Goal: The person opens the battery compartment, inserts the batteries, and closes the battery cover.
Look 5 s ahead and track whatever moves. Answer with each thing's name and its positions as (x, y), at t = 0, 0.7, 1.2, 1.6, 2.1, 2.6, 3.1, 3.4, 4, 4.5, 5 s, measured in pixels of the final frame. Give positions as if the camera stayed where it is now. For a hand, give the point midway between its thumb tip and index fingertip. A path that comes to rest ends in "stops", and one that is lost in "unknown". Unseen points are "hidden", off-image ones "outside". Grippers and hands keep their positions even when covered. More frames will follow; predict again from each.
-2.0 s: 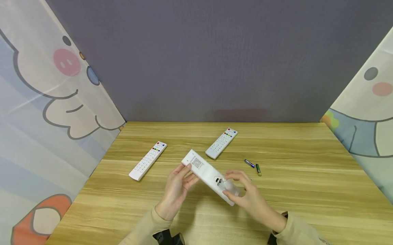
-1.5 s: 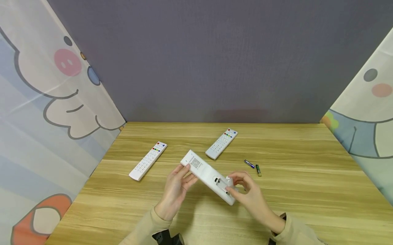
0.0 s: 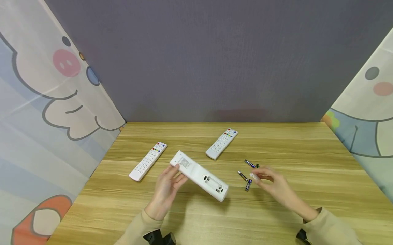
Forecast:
white battery cover: (255, 178) (263, 184) (264, 184) (265, 183) (266, 182) (271, 181) stops
right hand: (255, 180) (263, 188) (264, 189) (264, 190) (262, 188) (256, 186) (252, 187) (251, 189) stops

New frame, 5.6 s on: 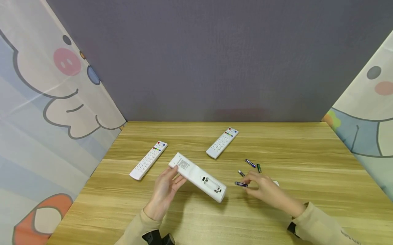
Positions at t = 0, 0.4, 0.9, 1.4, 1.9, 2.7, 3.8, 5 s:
white remote control: (198, 177) (200, 176) (202, 175) (204, 175) (205, 175) (206, 176) stops
blue battery: (241, 184) (238, 184) (235, 183) (229, 182) (226, 181) (222, 182) (225, 185) (223, 185)
left hand: (176, 168) (178, 166) (181, 166) (183, 165) stops
right hand: (244, 191) (241, 191) (236, 189) (231, 188) (229, 189) (231, 183) (230, 188) (228, 188)

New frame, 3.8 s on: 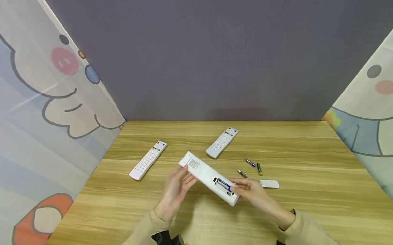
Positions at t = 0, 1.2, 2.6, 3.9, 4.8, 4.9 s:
white remote control: (209, 178) (207, 179) (201, 179) stops
blue battery: (225, 185) (223, 185) (215, 186) stops
left hand: (187, 167) (185, 167) (179, 169) stops
right hand: (231, 188) (228, 188) (247, 179) (243, 177) (243, 180) (243, 180)

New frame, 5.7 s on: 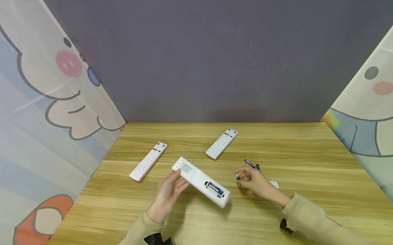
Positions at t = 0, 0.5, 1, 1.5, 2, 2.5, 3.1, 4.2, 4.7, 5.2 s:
black and gold battery: (238, 178) (234, 178) (229, 177) (224, 181) (221, 185) (220, 187) (221, 189) stops
right hand: (239, 181) (233, 180) (230, 178) (224, 182) (220, 186) (218, 189) (215, 194) (217, 200) (217, 199) (225, 199)

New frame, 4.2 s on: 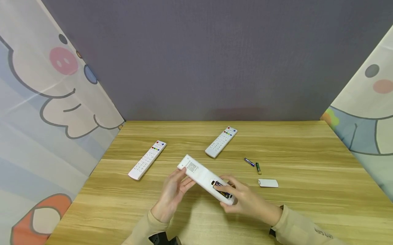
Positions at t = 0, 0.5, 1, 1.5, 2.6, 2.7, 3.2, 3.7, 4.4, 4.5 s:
white battery cover: (268, 183) (268, 183) (268, 183) (268, 183) (268, 183) (268, 183) (266, 183) (265, 183) (261, 182) (259, 182)
black and gold battery: (222, 191) (222, 192) (221, 191) (219, 191) (213, 190) stops
left hand: (185, 170) (185, 170) (185, 169) (184, 170) (178, 169) stops
right hand: (217, 200) (217, 199) (225, 199) (239, 191) (262, 186) (262, 186) (265, 187) (264, 187) (259, 186) (258, 185)

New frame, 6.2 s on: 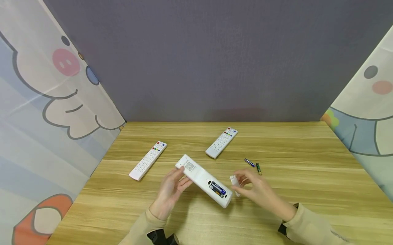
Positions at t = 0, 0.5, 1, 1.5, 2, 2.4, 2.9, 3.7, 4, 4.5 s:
white battery cover: (235, 184) (228, 183) (224, 185) (224, 186) (221, 187) (220, 188) stops
right hand: (234, 186) (227, 187) (223, 189) (221, 190) (217, 192) (216, 193) (215, 195) (217, 201) stops

